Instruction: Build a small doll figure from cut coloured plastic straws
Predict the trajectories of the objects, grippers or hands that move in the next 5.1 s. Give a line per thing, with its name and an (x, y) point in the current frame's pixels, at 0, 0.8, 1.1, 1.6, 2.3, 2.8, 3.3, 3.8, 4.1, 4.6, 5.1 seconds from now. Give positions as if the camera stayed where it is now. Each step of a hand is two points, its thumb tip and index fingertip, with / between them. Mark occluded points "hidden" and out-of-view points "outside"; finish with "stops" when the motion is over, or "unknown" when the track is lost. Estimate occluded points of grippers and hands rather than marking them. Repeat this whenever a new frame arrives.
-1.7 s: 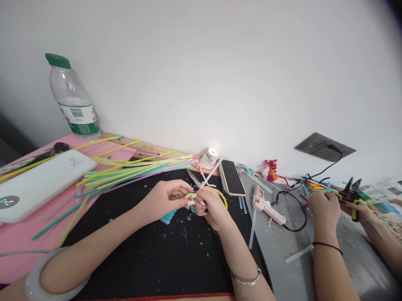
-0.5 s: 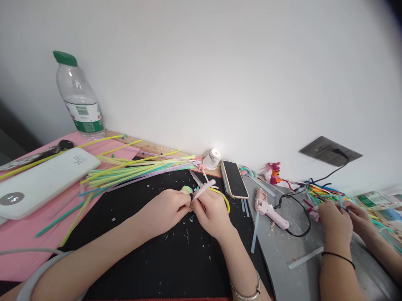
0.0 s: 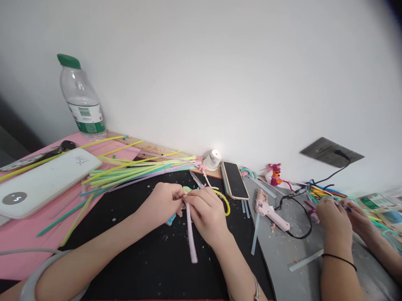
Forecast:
pale pink pipe cleaner: (190, 232) (217, 206) (221, 211) (216, 216) (221, 203) (220, 208) (220, 212) (217, 205) (219, 205) (221, 208) (216, 206)
small green and yellow doll figure: (186, 192) (187, 190) (188, 193) (187, 194) (191, 199) (190, 197) (188, 196) (186, 197) (186, 197) (188, 201) (185, 206)
left hand: (181, 201)/(180, 207) (192, 188)/(186, 192) (193, 192)/(188, 196) (190, 191)/(188, 195) (197, 200)/(190, 201) (198, 199)/(187, 195) (196, 190)/(187, 195) (194, 191)/(186, 195) (194, 190)/(186, 196) (196, 193)/(189, 200) (195, 198)/(197, 204)
right hand: (190, 202)/(182, 202) (196, 195)/(192, 196) (196, 194)/(197, 196) (190, 195)/(187, 190) (196, 195)/(201, 201) (197, 194)/(200, 202) (196, 194)/(199, 204) (195, 194)/(197, 196) (197, 196)/(200, 188) (196, 196)/(196, 204) (192, 203)/(187, 192)

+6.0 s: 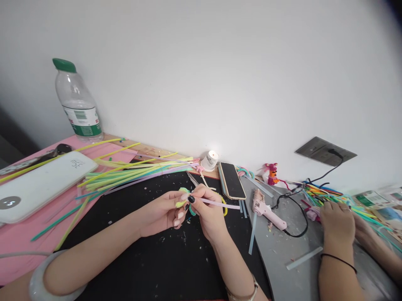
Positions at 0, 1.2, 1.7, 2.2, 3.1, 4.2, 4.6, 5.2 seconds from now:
pale pink pipe cleaner: (215, 203) (211, 208) (210, 207) (217, 201) (215, 201) (212, 198) (211, 195) (211, 200)
small green and yellow doll figure: (182, 199) (176, 209) (176, 208) (186, 196) (182, 199) (183, 195) (186, 199) (185, 204)
left hand: (190, 196)/(184, 207) (191, 206)/(172, 218) (189, 206)/(175, 219) (191, 191)/(189, 204) (184, 196)/(190, 193) (184, 194)/(186, 198) (191, 199)/(190, 201) (193, 203)/(193, 211)
right hand: (189, 197)/(191, 201) (183, 206)/(179, 197) (183, 207)/(180, 202) (194, 193)/(190, 193) (193, 191)/(196, 188) (191, 192)/(192, 197) (193, 192)/(196, 196) (191, 200)/(183, 197)

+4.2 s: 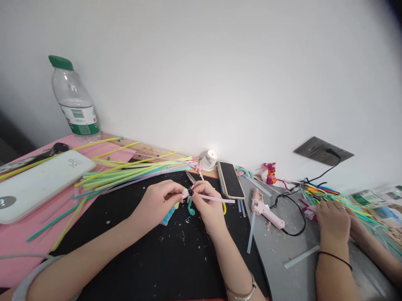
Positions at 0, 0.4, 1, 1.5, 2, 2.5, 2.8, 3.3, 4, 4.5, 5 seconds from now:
pale pink pipe cleaner: (211, 198) (211, 194) (210, 200) (206, 203) (213, 196) (210, 192) (208, 193) (202, 194) (207, 207) (207, 210) (204, 217)
small green and yellow doll figure: (182, 195) (185, 199) (184, 203) (180, 211) (187, 203) (186, 200) (184, 196) (183, 203) (177, 217) (176, 216) (174, 218)
left hand: (183, 193)/(185, 198) (190, 199)/(189, 201) (192, 202)/(192, 211) (187, 214)/(187, 223) (193, 206)/(189, 203) (192, 201)/(186, 202) (191, 198)/(185, 200) (190, 206)/(185, 211) (190, 225)/(184, 225) (189, 224)/(186, 224) (182, 239)/(181, 238)
right hand: (191, 191)/(191, 197) (192, 191)/(195, 196) (190, 200)/(182, 197) (185, 215)/(181, 208) (189, 197)/(190, 198) (194, 191)/(183, 193) (193, 191)/(196, 197) (189, 198)/(192, 200) (198, 208)/(183, 216) (184, 215)/(174, 211) (181, 233)/(177, 228)

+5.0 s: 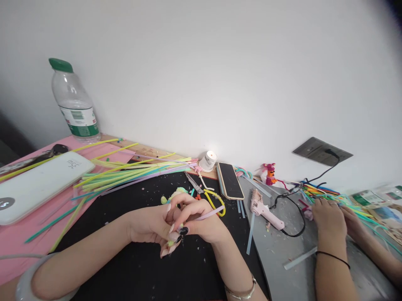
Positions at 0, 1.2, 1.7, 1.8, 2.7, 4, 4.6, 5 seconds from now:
pale pink pipe cleaner: (202, 217) (209, 206) (209, 206) (210, 206) (210, 204) (204, 209) (206, 204) (206, 204)
small green and yellow doll figure: (172, 219) (181, 193) (179, 191) (180, 191) (186, 204) (173, 206) (177, 205) (175, 203)
left hand: (180, 239)/(179, 239) (186, 202)/(185, 202) (182, 197)/(180, 204) (183, 197)/(180, 205) (192, 208)/(188, 217) (189, 206)/(177, 227) (187, 199)/(173, 236) (187, 197)/(169, 244)
right hand: (179, 234)/(174, 229) (188, 193)/(183, 192) (189, 191)/(182, 187) (189, 191)/(182, 187) (191, 200)/(186, 200) (185, 209)/(177, 205) (188, 199)/(181, 198) (187, 196)/(180, 191)

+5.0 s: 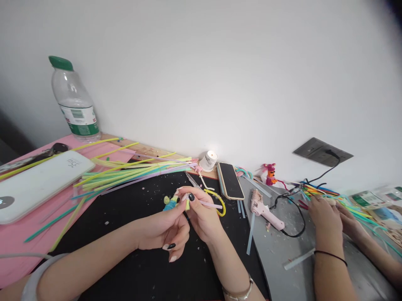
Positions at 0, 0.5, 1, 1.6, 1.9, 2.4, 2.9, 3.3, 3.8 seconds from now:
small green and yellow doll figure: (176, 203) (176, 200) (177, 199) (179, 196) (186, 194) (183, 192) (185, 195) (187, 204) (184, 214)
left hand: (188, 197)/(169, 244) (186, 194)/(171, 232) (186, 193)/(176, 229) (191, 192)/(183, 225) (196, 203)/(185, 217) (187, 199)/(183, 210) (192, 197)/(187, 212) (194, 202)/(187, 215) (194, 213)/(185, 223)
right hand: (188, 196)/(181, 191) (189, 193)/(181, 192) (189, 192)/(184, 197) (192, 191)/(190, 199) (195, 188)/(192, 195) (188, 192)/(192, 194) (192, 190)/(194, 200) (191, 196)/(188, 191) (190, 207)/(186, 208)

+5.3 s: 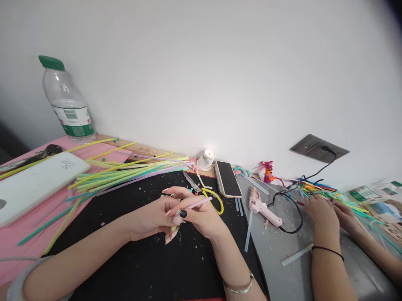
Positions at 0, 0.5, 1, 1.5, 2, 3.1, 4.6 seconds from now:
pale pink pipe cleaner: (197, 204) (204, 191) (201, 194) (201, 194) (198, 196) (197, 196) (192, 186)
small green and yellow doll figure: (175, 217) (183, 196) (181, 192) (182, 192) (182, 196) (180, 202) (181, 196)
left hand: (189, 219)/(198, 214) (187, 200)/(185, 196) (178, 195)/(183, 196) (183, 192)/(184, 202) (186, 195)/(184, 205) (184, 203)/(188, 200) (183, 199)/(181, 204)
right hand: (182, 213)/(171, 211) (187, 191)/(188, 189) (190, 187)/(187, 192) (189, 189)/(191, 196) (188, 192)/(182, 185) (181, 199)/(183, 203) (185, 192)/(186, 195)

